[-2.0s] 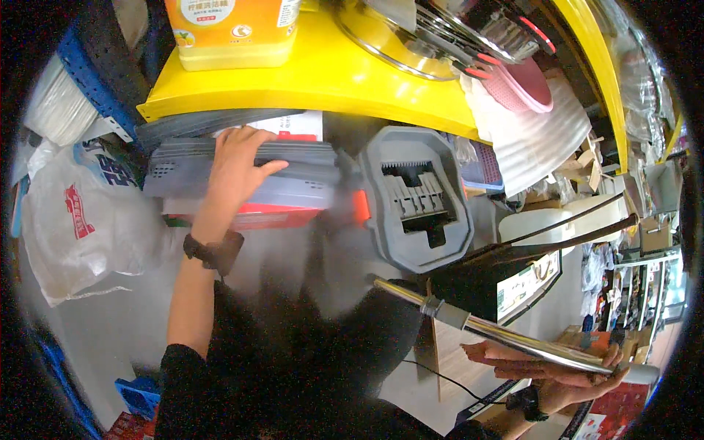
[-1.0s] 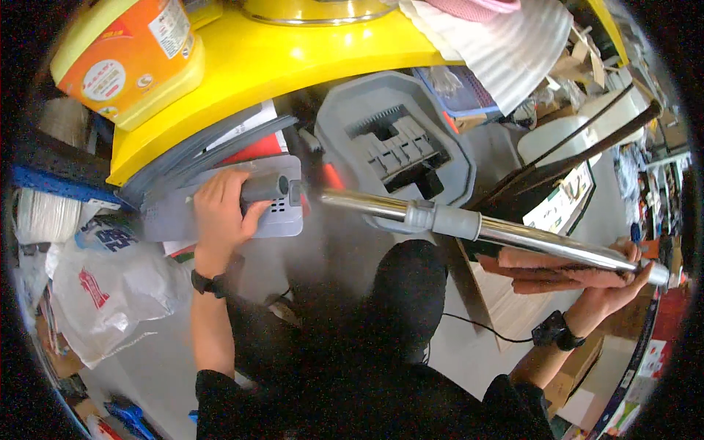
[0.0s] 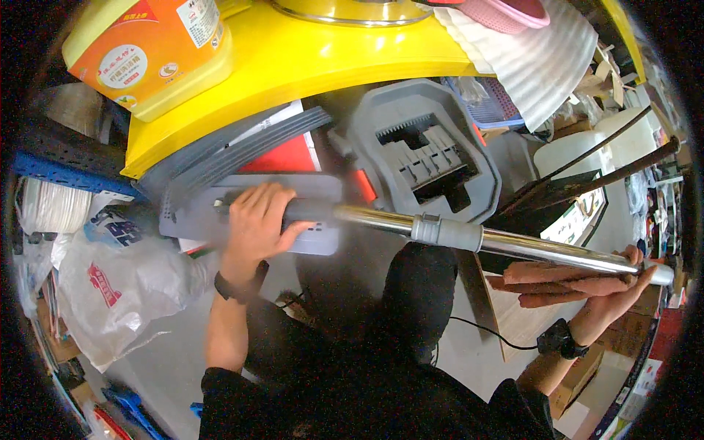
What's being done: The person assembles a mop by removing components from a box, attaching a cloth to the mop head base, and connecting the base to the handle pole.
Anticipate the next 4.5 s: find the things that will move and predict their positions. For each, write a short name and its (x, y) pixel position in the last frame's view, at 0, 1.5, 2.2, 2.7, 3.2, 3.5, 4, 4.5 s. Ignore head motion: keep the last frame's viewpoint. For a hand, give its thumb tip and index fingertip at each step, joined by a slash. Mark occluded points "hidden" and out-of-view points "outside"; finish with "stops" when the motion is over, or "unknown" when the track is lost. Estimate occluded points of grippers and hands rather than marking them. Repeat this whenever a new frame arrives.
metal mop pole with gray collar: (495, 240) (487, 260) (482, 262) (481, 261) (479, 258) (475, 260) (481, 264) (481, 263)
flat gray mop head base: (251, 213) (253, 226) (257, 225) (258, 223) (259, 221) (265, 222) (270, 224) (270, 227)
reddish-brown cloth: (559, 283) (524, 295) (510, 291) (504, 292) (498, 294) stops
left hand: (316, 221)/(291, 196) (318, 246)/(301, 217) (324, 245)/(306, 215) (322, 243)/(305, 213) (325, 242)/(309, 212) (323, 244)/(309, 213) (336, 247)/(323, 217) (340, 247)/(327, 219)
right hand: (647, 262)/(633, 255) (594, 275)/(586, 257) (584, 271)/(570, 261) (572, 269)/(561, 254) (558, 271)/(554, 254) (558, 269)/(551, 258) (557, 276)/(545, 259) (548, 271)/(541, 258)

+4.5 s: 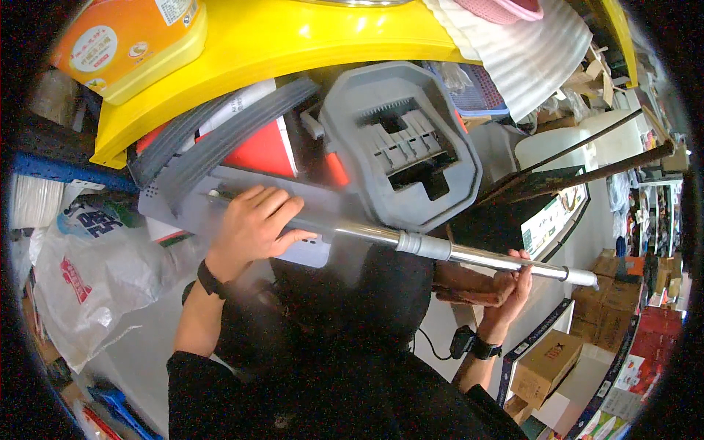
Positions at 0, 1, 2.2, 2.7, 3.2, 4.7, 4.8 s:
metal mop pole with gray collar: (459, 253) (442, 252) (467, 271) (488, 274) (492, 275) (519, 287) (525, 294)
flat gray mop head base: (236, 213) (249, 206) (249, 213) (245, 218) (243, 218) (288, 253) (297, 253)
reddish-brown cloth: (473, 285) (464, 286) (473, 296) (473, 300) (471, 297) (500, 277) (492, 270)
left hand: (310, 234)/(296, 204) (299, 233)/(290, 201) (313, 243)/(303, 211) (323, 245)/(309, 216) (325, 248)/(309, 220) (345, 285)/(335, 239) (353, 289)/(344, 240)
right hand: (529, 264)/(521, 250) (512, 264)/(504, 250) (537, 280)/(521, 277) (543, 285)/(527, 275) (544, 281)/(531, 269) (567, 306)/(564, 275) (564, 305)/(567, 283)

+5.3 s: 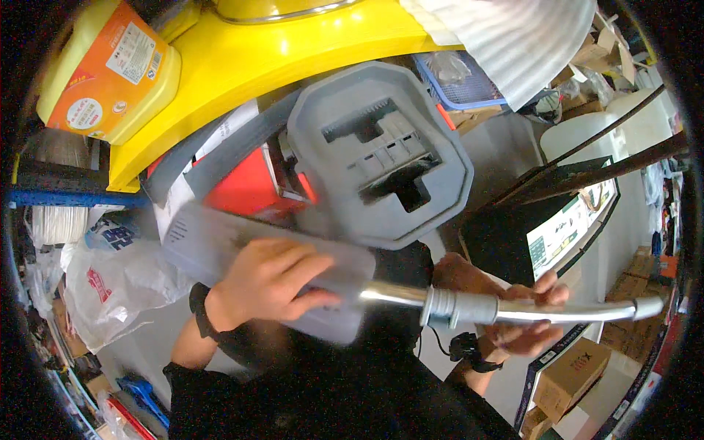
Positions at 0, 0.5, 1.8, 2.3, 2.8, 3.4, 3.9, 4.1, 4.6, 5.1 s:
metal mop pole with gray collar: (508, 310) (483, 299) (573, 352) hidden hidden hidden hidden hidden hidden hidden
flat gray mop head base: (266, 267) (244, 252) (267, 286) (391, 216) (454, 207) (482, 211) (423, 82) (408, 82) (419, 34) (363, 87)
reddish-brown cloth: (473, 280) (454, 309) (506, 311) (617, 386) hidden hidden hidden hidden hidden (406, 37)
left hand: (334, 301)/(325, 263) (327, 287)/(308, 254) (332, 322)/(341, 311) (404, 367)/(443, 341) (411, 225)/(425, 194) (383, 158)/(389, 96) (456, 246)/(431, 163) (400, 173)/(406, 109) (338, 101)/(338, 59) (329, 108)/(326, 69)
right hand: (554, 317)/(545, 300) (539, 280)/(524, 294) (599, 376)/(606, 332) unknown

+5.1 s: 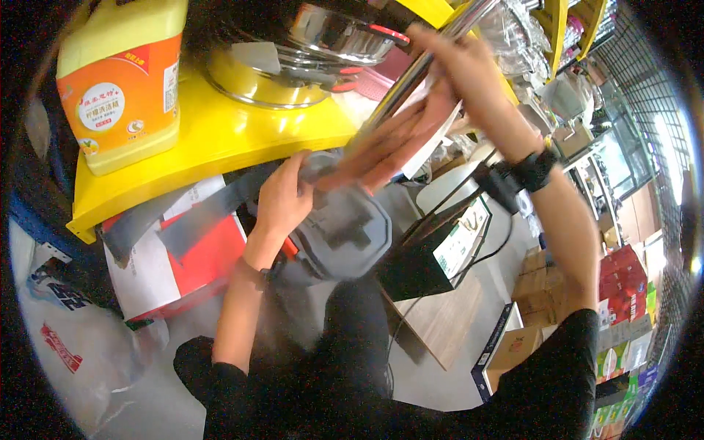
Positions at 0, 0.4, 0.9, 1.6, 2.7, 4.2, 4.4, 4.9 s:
metal mop pole with gray collar: (416, 75) (417, 91) (374, 100) stops
flat gray mop head base: (330, 167) (322, 182) (311, 196) stops
reddish-brown cloth: (391, 143) (362, 190) (364, 225) (343, 244) (374, 251) (379, 250) (375, 246) (368, 243)
long gray ribbed plastic strip: (215, 209) (215, 209) (212, 208) (195, 222) (444, 254) (427, 256) (418, 253) (407, 266)
long gray plastic strip with end lip: (137, 222) (137, 222) (137, 222) hidden (113, 232) (166, 126) (194, 179) (236, 185)
left hand: (303, 182)/(304, 153) (299, 185)/(304, 169) (230, 212)/(223, 193) (170, 267)/(154, 222) (154, 235)/(137, 203) (216, 227)/(195, 190) (227, 205)/(208, 178) (253, 195)/(248, 181)
right hand: (416, 31)/(418, 45) (374, 106)/(381, 121) (398, 213)/(403, 216) (330, 301)/(336, 299) (447, 260)/(452, 254) (461, 235)/(452, 240) (452, 235)/(442, 238) (451, 247)/(439, 247)

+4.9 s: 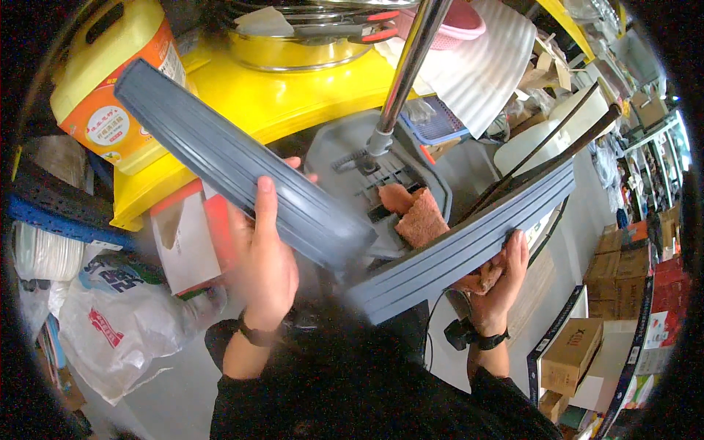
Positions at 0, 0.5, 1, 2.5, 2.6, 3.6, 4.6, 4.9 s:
reddish-brown cloth: (421, 220) (431, 234) (441, 222) (420, 234) (421, 232) (421, 230) (494, 263) (521, 250)
long gray ribbed plastic strip: (468, 249) (495, 256) (503, 196) (279, 256) (282, 253) (337, 219) (524, 242) (505, 188)
long gray plastic strip with end lip: (242, 170) (275, 197) (266, 126) (220, 164) (213, 157) (283, 223) (350, 275) (319, 283)
left hand: (263, 178)/(267, 159) (265, 190)/(261, 155) (336, 201)/(312, 158) (259, 242)/(266, 221) (247, 248)/(257, 226) (333, 288)/(302, 253) (338, 281)/(374, 270) (292, 282)/(335, 266)
right hand: (519, 235)/(506, 232) (536, 265)/(527, 253) (477, 255)/(494, 260) (352, 290)/(352, 283) (353, 288)/(355, 283) (369, 301)/(376, 290) (570, 252)/(582, 249) (560, 191)/(563, 182)

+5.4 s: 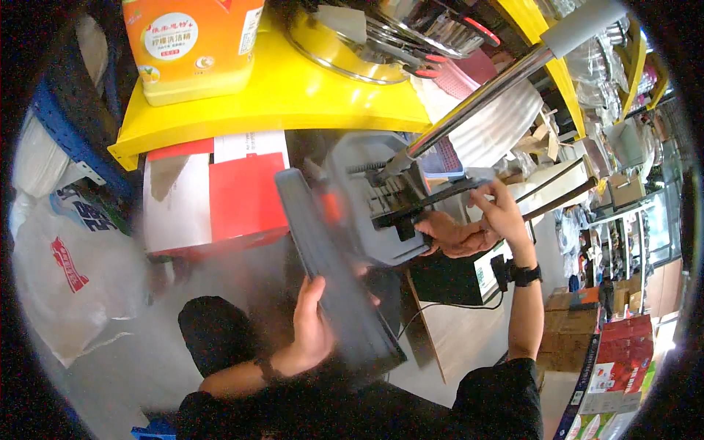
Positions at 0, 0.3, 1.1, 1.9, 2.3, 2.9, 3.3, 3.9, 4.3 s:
reddish-brown cloth: (456, 233) (450, 239) (516, 242) (470, 219) (463, 219) (421, 231) (448, 268) (476, 287) (450, 243)
long gray plastic strip with end lip: (336, 275) (363, 286) (489, 252) (479, 183) (471, 177) (408, 190) hidden hidden hidden
left hand: (314, 273)/(348, 263) (355, 290)/(375, 279) (457, 240)/(479, 261) (474, 265)/(486, 268) outside outside (411, 437)/(426, 433) (418, 294)/(425, 285) (425, 295)/(409, 265)
right hand: (476, 198)/(476, 190) (463, 248)/(466, 218) (512, 249)/(511, 242) (516, 168)/(506, 169) (518, 154)/(513, 170) (432, 215)/(430, 204) (519, 273)/(496, 277) (545, 277)/(535, 275) (481, 271)/(483, 221)

